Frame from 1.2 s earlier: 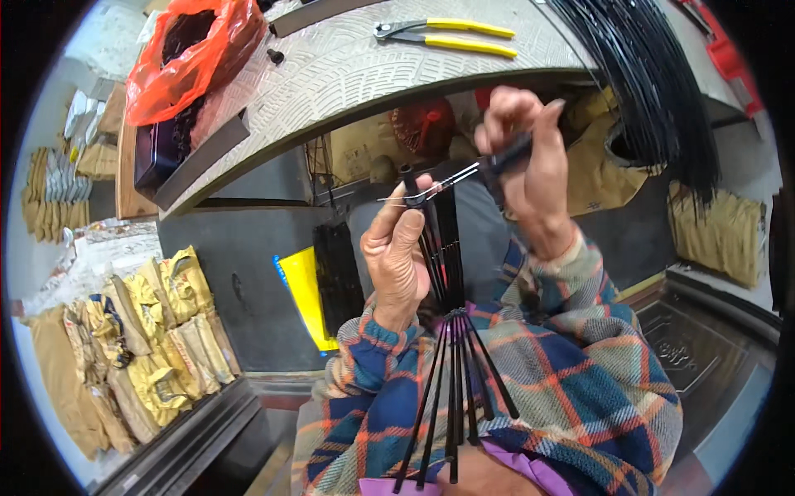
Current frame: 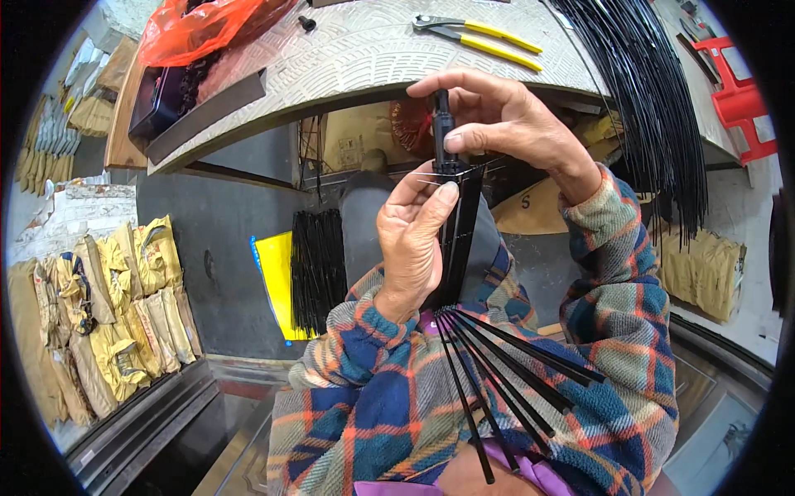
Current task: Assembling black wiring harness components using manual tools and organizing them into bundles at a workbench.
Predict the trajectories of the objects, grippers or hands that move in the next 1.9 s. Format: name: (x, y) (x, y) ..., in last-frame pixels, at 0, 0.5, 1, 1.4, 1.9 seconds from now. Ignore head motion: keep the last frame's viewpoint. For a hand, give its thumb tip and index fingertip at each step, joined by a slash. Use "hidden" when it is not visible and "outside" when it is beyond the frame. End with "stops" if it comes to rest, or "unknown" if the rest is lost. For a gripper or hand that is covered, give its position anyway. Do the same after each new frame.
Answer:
black plastic runner sleeve: (443, 134) (441, 132) (434, 138) (382, 148) (353, 160)
left hand: (450, 190)/(441, 161) (446, 188)/(435, 159) (435, 191)/(431, 163) (387, 196)/(393, 166) (363, 206)/(381, 171)
right hand: (449, 153)/(418, 94) (448, 153)/(417, 95) (450, 166)/(446, 68) (414, 198)/(432, 157) (399, 211)/(393, 206)

